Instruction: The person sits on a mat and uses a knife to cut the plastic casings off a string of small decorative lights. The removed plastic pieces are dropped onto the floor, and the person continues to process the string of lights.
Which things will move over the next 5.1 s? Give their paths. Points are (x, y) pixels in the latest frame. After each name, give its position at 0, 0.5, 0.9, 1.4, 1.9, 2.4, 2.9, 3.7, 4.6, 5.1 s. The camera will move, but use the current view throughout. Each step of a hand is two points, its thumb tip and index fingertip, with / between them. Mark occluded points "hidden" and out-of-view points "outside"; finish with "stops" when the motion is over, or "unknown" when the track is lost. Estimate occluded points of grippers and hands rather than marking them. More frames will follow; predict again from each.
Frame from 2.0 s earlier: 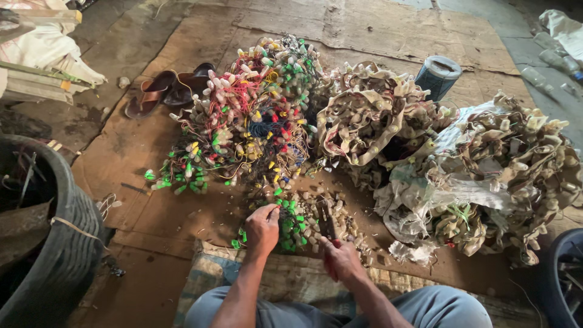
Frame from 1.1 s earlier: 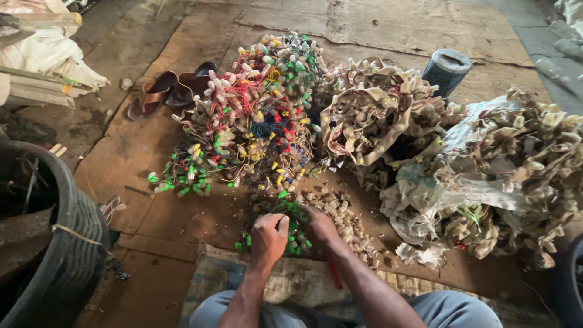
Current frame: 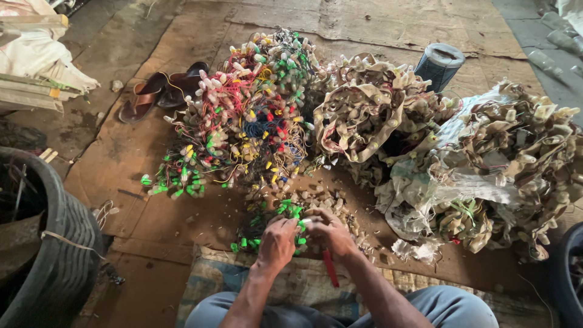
red-handled cutters: (327, 258) (327, 258) (327, 258) (327, 258) (320, 259) (327, 246) (318, 246) (311, 237) (315, 237) (323, 252)
left hand: (297, 227)/(298, 220) (298, 226)/(297, 218) (287, 224)/(287, 216) (293, 220)/(291, 218) (291, 221)/(288, 218) (291, 220)/(289, 218) (289, 223)/(286, 219) (288, 220)/(287, 215) (267, 207)/(269, 206) (268, 206)/(271, 205)
right hand: (312, 228)/(308, 219) (322, 218)/(321, 204) (313, 216)/(311, 214) (327, 245)/(327, 240) (333, 259)/(335, 260) (329, 249)/(330, 251) (328, 264)/(332, 263) (317, 267)/(322, 266) (318, 256)/(319, 259) (332, 253)/(331, 249)

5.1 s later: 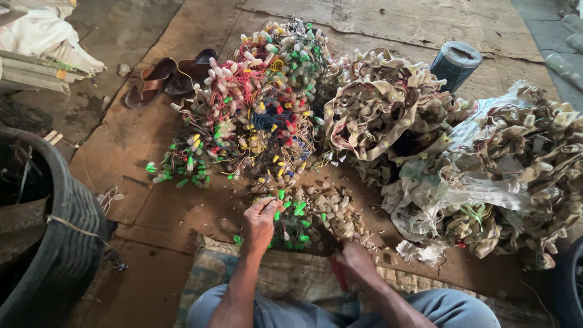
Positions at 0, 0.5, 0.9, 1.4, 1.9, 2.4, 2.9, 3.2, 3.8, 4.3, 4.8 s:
red-handled cutters: (333, 254) (371, 252) stops
green string-light bundle with dark wire: (286, 222) (277, 217) (305, 218) (298, 219) (291, 226) (279, 228) (260, 221) (264, 231) (308, 216) (332, 207) (324, 206)
left hand: (275, 202)/(278, 200) (235, 194)/(238, 191) (294, 224)/(291, 207) (270, 204)/(274, 197) (277, 218)/(277, 204) (261, 230)/(284, 236) (249, 204)/(262, 201) (257, 205)/(269, 201) (264, 207)/(276, 202) (239, 195)/(262, 187) (321, 232)/(316, 219)
right hand: (336, 252)/(335, 247) (296, 220)/(295, 216) (325, 194)/(313, 205) (336, 231)/(335, 219) (328, 223)/(324, 208) (297, 269)/(297, 242) (315, 237)/(308, 224) (310, 238)/(308, 218) (338, 211)/(333, 204) (363, 200)/(355, 192) (345, 207)/(343, 201)

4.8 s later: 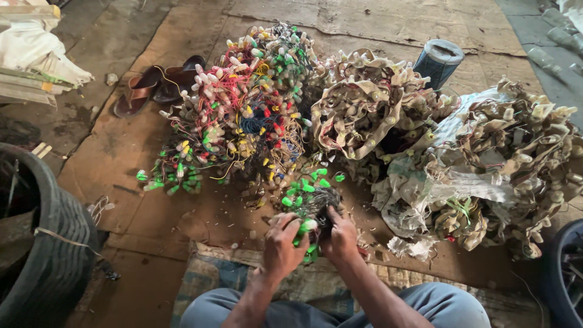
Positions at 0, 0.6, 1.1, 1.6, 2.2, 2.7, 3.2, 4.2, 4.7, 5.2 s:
red-handled cutters: (361, 251) (361, 251) (361, 251) (361, 251) (361, 251) (361, 251) (339, 249) (300, 244) stops
green string-light bundle with dark wire: (310, 208) (287, 237) (289, 236) (289, 236) (291, 238) (290, 239) (286, 243) (274, 249) stops
left hand: (306, 233)/(301, 220) (295, 233)/(298, 221) (294, 227)/(292, 221) (294, 227)/(293, 221) (294, 226)/(292, 216) (297, 228)/(297, 221) (273, 212)/(271, 208) (270, 213)/(269, 210) (271, 215)/(270, 212) (270, 219)/(270, 215)
right hand: (331, 207)/(329, 202) (307, 215)/(307, 227) (307, 219)/(304, 225) (306, 220)/(306, 229) (305, 220)/(302, 217) (310, 216)/(305, 219) (330, 254)/(344, 246) (300, 259)/(300, 259) (300, 260)/(305, 261) (307, 261)/(312, 260)

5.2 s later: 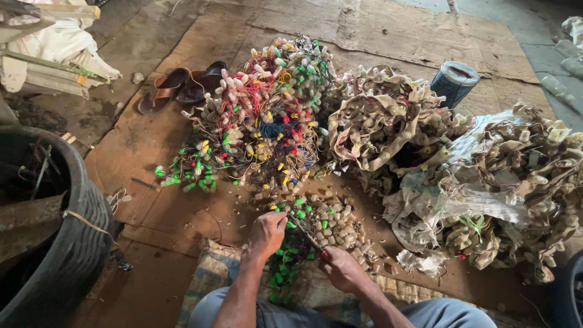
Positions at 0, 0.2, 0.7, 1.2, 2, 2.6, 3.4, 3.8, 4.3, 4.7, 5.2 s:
red-handled cutters: (315, 244) (315, 244) (314, 246) (340, 236) (340, 246) (340, 253) stops
green string-light bundle with dark wire: (289, 248) (289, 248) (287, 249) (301, 239) (334, 237) (298, 225) outside outside outside outside hidden
left hand: (286, 218)/(286, 215) (285, 218)/(286, 213) (287, 217)/(287, 211) (309, 258)/(290, 221) (285, 232)/(291, 224) (245, 220)/(256, 218) outside outside outside (254, 327)/(238, 309) (281, 220)/(277, 218)
right hand: (319, 263)/(325, 262) (320, 264)/(323, 263) (303, 255)/(314, 269) (333, 235)/(335, 242) (326, 241)/(331, 214) (364, 224)/(361, 206) (323, 226)/(323, 222) (315, 237)/(315, 231) (326, 239)/(324, 228) (315, 265)/(308, 251) (310, 254)/(304, 243)

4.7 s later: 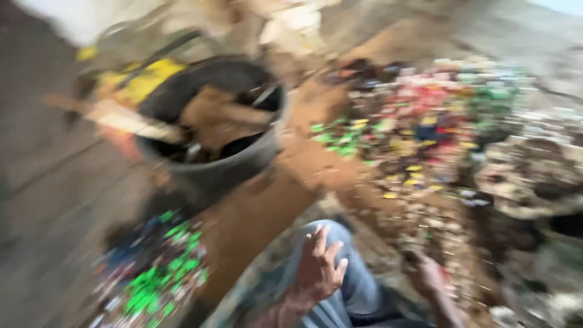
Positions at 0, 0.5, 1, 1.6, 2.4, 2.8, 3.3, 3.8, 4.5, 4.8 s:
green string-light bundle with clear caps: (344, 137) (344, 137) (344, 137) (341, 134) (386, 77) (396, 136) (380, 185) (350, 182) (389, 210) (381, 221)
left hand: (343, 261)/(338, 242) (392, 209)/(389, 206) (400, 206)/(396, 206) (396, 198)/(397, 199) (378, 193)/(377, 193) (366, 174)/(376, 178) (371, 192)/(367, 190) (336, 181)/(333, 183) (343, 176)/(348, 181) (376, 187)/(378, 194)
right hand: (403, 264)/(402, 249) (405, 248)/(404, 238) (374, 133)/(382, 126) (390, 149)/(385, 141) (449, 51)/(446, 48) (431, 142)/(425, 140) (421, 237)/(430, 223) (407, 227)/(413, 213) (405, 210)/(403, 198) (393, 225)/(390, 212)

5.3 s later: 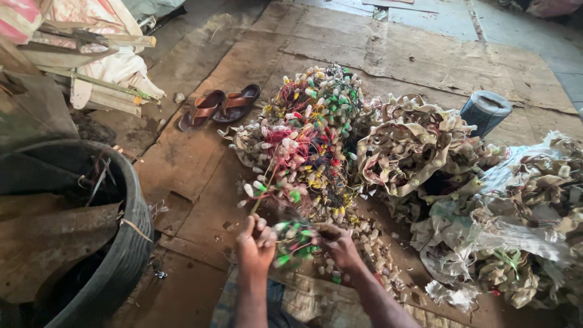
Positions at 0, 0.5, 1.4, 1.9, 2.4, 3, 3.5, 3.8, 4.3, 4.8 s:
green string-light bundle with clear caps: (293, 240) (307, 208) (397, 232) (332, 280) (333, 248) (407, 232) (349, 267) (330, 292) (310, 287) (313, 292)
red-wired string-light bundle: (290, 149) (290, 149) (310, 173) (313, 185) (251, 146) (266, 174) (270, 172) (270, 183) stops
left hand: (251, 217)/(261, 220) (235, 237)/(248, 224) (208, 229)/(209, 234) (302, 204)/(309, 205) (219, 131)/(209, 130) (208, 166)/(206, 168) (230, 174)/(227, 183) (308, 255)/(301, 251) (277, 270)/(278, 267) (283, 264)/(285, 257)
right hand: (320, 237)/(318, 227) (331, 182)/(327, 191) (425, 215)/(422, 219) (348, 321)/(345, 317) (365, 277)/(363, 273) (470, 218)/(457, 223) (381, 288)/(375, 286) outside (387, 271)/(388, 271) (380, 283)/(386, 291)

